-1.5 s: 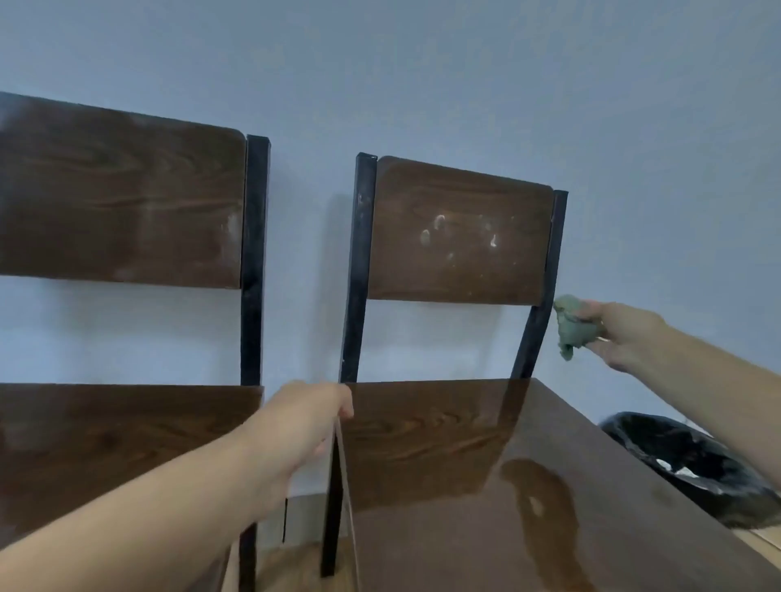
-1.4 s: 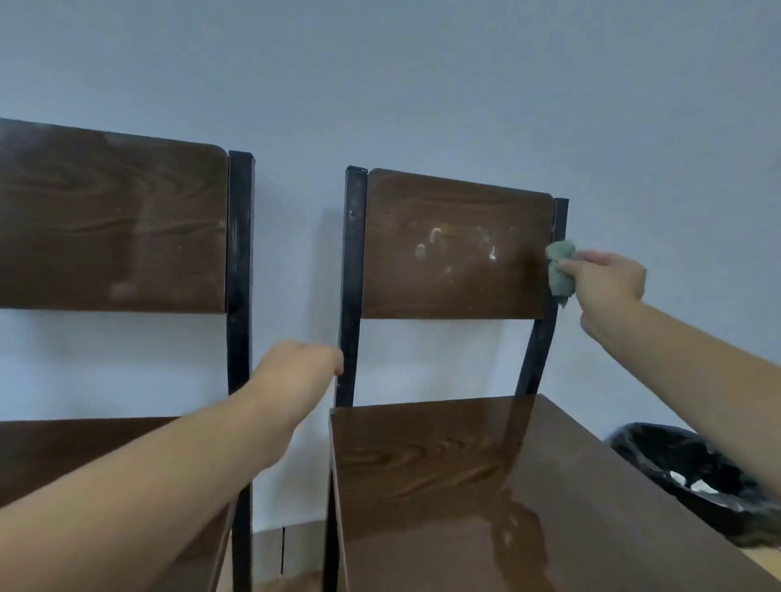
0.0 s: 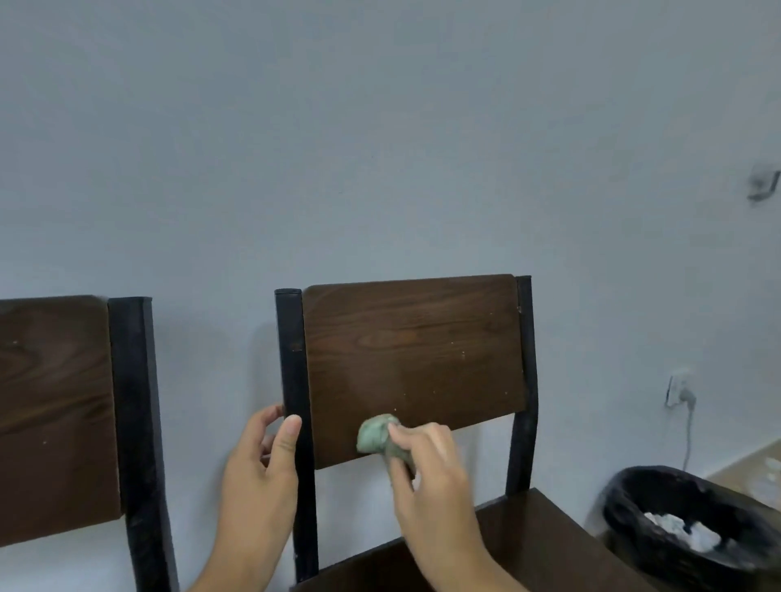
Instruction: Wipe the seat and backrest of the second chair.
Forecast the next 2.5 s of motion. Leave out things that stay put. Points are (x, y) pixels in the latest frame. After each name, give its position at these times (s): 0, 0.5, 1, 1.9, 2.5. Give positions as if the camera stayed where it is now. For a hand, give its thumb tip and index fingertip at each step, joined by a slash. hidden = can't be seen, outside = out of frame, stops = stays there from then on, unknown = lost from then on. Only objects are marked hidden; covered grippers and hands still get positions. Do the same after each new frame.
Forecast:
green cleaning cloth: (382, 437) (476, 396) (510, 351) (312, 319) hidden
left hand: (292, 411)/(290, 398) (296, 414)/(290, 405) (302, 412)/(298, 402) (196, 545)/(213, 509) unknown
right hand: (389, 457)/(386, 435) (472, 405)/(472, 392) (515, 360)/(514, 349) (332, 331)/(327, 323) unknown

